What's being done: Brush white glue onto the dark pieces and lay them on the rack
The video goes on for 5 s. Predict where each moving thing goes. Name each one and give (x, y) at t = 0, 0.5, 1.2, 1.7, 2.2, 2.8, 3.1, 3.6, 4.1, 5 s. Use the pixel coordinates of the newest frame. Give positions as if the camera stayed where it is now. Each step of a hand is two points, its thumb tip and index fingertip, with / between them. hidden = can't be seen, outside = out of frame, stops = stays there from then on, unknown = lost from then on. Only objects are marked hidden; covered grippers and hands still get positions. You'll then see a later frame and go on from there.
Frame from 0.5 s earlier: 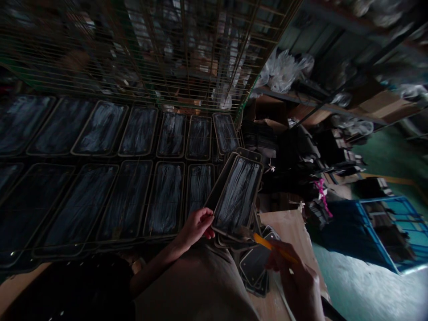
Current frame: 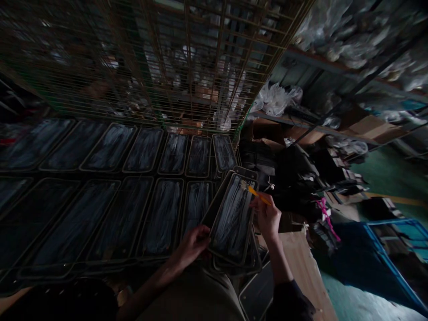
yellow-handled glue brush: (257, 194) (272, 193) (259, 222) hidden hidden (266, 212) (263, 200) (252, 199) (240, 250) (237, 217)
dark rounded rectangular piece: (233, 217) (234, 217) (238, 180) (171, 149) stops
dark rounded rectangular piece: hidden hidden (223, 222) hidden hidden (224, 213) (230, 213) (230, 213) (229, 210) (229, 209)
left hand: (214, 237)/(211, 235) (214, 238)/(213, 235) (206, 178)/(208, 177) (160, 151)/(154, 153) (157, 157)/(157, 161) (203, 226)/(200, 228) (212, 229)/(207, 230) stops
right hand: (261, 199)/(258, 195) (274, 200)/(273, 193) (232, 230)/(240, 218) unknown

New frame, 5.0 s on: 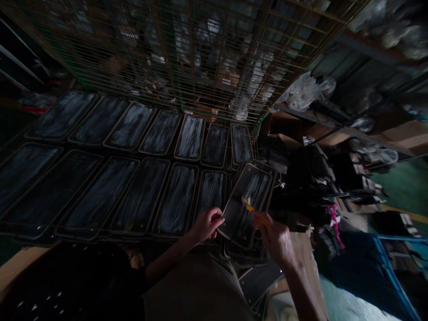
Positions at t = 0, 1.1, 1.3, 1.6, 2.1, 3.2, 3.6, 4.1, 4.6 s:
yellow-handled glue brush: (255, 214) (254, 208) (263, 186) (265, 176) (253, 228) (266, 230) (251, 266) (259, 244) (281, 243)
right hand: (258, 221)/(252, 214) (264, 202)/(259, 203) (273, 185)/(268, 185) (268, 182)/(265, 178) (261, 226)/(254, 223) (267, 240)/(262, 230) (256, 285)/(248, 269) (268, 252)/(264, 244) (289, 262)/(286, 247)

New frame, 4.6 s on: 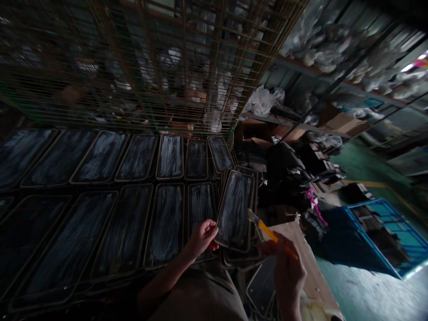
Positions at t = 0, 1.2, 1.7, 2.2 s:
yellow-handled glue brush: (270, 234) (263, 211) stops
dark rounded rectangular piece: (236, 210) (233, 158) (205, 156) (203, 154)
left hand: (221, 229)/(217, 230) (214, 162)/(212, 158) (201, 164)/(196, 164) (206, 169)/(206, 167)
right hand: (279, 247)/(274, 236) (256, 221)/(250, 213) unknown

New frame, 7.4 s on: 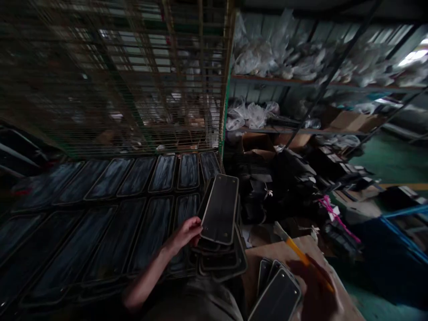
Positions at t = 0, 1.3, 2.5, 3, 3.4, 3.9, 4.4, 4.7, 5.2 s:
yellow-handled glue brush: hidden (213, 211) (206, 201) (198, 216) (213, 180) (212, 184) (202, 224) (201, 228) (215, 238)
dark rounded rectangular piece: (220, 210) (203, 216) (202, 212) stops
left hand: (203, 226)/(199, 228) (184, 237)/(184, 236) (182, 233)/(185, 232) stops

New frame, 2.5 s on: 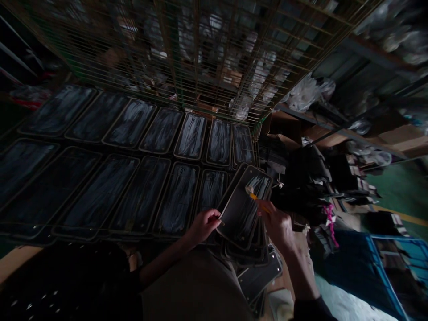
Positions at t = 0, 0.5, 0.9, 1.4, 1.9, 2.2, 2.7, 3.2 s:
yellow-handled glue brush: (258, 201) (251, 217) (269, 178) (269, 184) (254, 227) (255, 234) (267, 248) (247, 230)
right hand: (263, 209)/(258, 203) (260, 218)/(253, 217) (274, 181)/(271, 178) (273, 189)/(269, 185) (260, 239)/(253, 231) (262, 246)/(257, 237) (273, 259)/(271, 250) (258, 240)/(256, 234)

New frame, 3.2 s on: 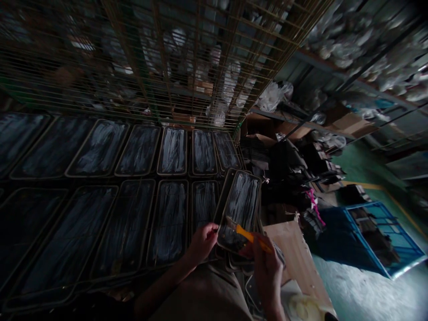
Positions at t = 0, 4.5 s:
yellow-handled glue brush: (247, 235) (289, 241)
dark rounded rectangular piece: (239, 211) (288, 191)
left hand: (220, 232)/(221, 230) (271, 182)/(272, 179)
right hand: (259, 243)/(256, 237) (277, 247)/(271, 235)

